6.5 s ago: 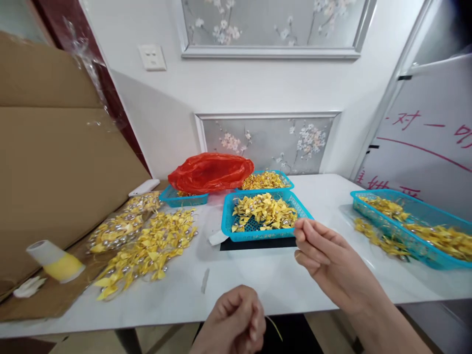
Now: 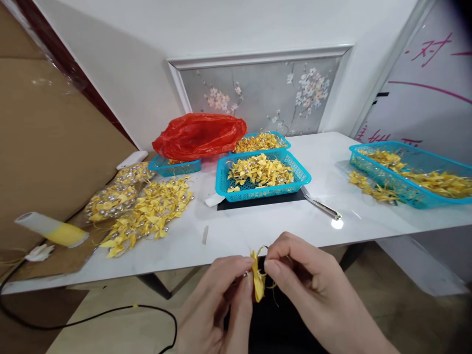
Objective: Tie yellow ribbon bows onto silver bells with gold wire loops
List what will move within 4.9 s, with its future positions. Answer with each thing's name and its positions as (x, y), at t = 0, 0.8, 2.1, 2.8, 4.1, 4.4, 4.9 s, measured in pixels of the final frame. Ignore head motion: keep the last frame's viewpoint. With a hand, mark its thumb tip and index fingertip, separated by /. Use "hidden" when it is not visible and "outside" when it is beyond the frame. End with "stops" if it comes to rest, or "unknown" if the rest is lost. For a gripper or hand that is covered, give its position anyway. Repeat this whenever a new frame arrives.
left hand: (247, 279)/(255, 266) (253, 281)/(266, 274) (249, 291)/(258, 281) (250, 291)/(259, 279) (246, 284)/(253, 282) (256, 288)/(270, 288) (253, 288)/(256, 289)
right hand: (269, 260)/(270, 282) (269, 267)/(269, 292) (276, 278)/(269, 293) (271, 298)/(260, 315) (270, 289)/(257, 298) (273, 278)/(254, 277) (276, 273)/(266, 287)

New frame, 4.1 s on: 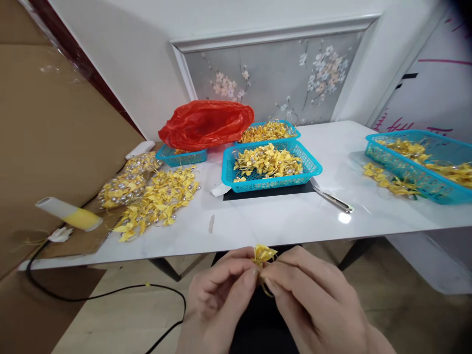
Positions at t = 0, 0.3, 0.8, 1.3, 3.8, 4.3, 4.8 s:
yellow ribbon bow with silver bell and gold loop: (263, 258) (262, 264) (264, 263) (260, 269) stops
sewing needle with thread: hidden hidden (281, 240) hidden (273, 256) (283, 258) (293, 262)
left hand: (251, 271)/(258, 270) (261, 276)/(276, 277) (258, 275)/(261, 277) (261, 275)/(258, 275) unknown
right hand: (275, 278)/(262, 286) (279, 267)/(260, 265) (282, 263)/(271, 276) (280, 270)/(271, 285) (277, 273)/(266, 279) (281, 274)/(269, 285) (289, 285)/(278, 286)

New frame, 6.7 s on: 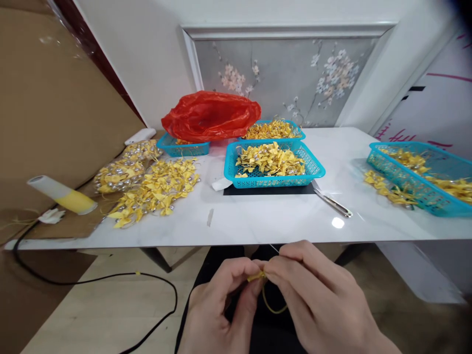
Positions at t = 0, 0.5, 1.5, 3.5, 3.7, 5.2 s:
yellow ribbon bow with silver bell and gold loop: (260, 276) (256, 266) (256, 269) (258, 266) (257, 265) (270, 234)
sewing needle with thread: (274, 249) (283, 264) hidden (278, 258) (279, 253) hidden
left hand: (256, 280)/(264, 275) (251, 275)/(247, 267) (245, 285)/(253, 274) unknown
right hand: (276, 270)/(262, 277) (281, 280)/(273, 288) (277, 272)/(260, 277) (279, 276)/(270, 285) (281, 275)/(273, 289) unknown

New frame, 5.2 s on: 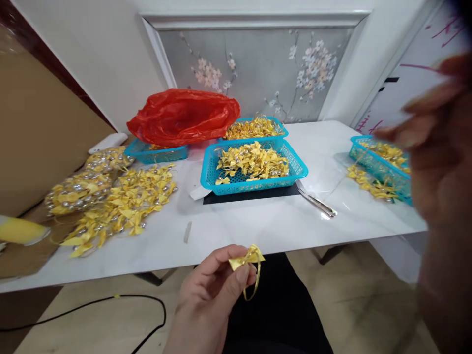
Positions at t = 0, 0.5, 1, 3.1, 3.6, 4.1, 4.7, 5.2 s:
yellow ribbon bow with silver bell and gold loop: (249, 260) (250, 230) (256, 217) hidden hidden (256, 221) (258, 216) (262, 213)
metal thread snips: (318, 203) (318, 203) (318, 203) (271, 237) (269, 234) (268, 230) (298, 204) (301, 201)
left hand: (250, 264)/(243, 252) (251, 228)/(248, 230) (256, 215)/(256, 218) unknown

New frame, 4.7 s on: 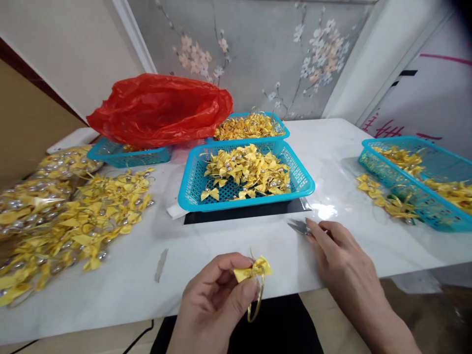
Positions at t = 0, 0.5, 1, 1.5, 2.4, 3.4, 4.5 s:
yellow ribbon bow with silver bell and gold loop: (254, 270) (260, 272) (262, 276) (262, 282) (261, 276) (263, 286) (264, 290)
metal thread snips: (304, 229) (307, 226) (320, 237) stops
left hand: (261, 274)/(250, 266) (260, 272)/(254, 263) (262, 280)/(260, 268) (260, 292)/(265, 287) (253, 285)/(258, 274) (261, 297)/(265, 282) (262, 293)/(266, 301)
right hand: (311, 237)/(307, 220) (310, 232)/(306, 220) (301, 292)/(289, 287) (281, 281)/(271, 293) (272, 283)/(265, 277) (279, 291)/(261, 286) (280, 286)/(275, 298)

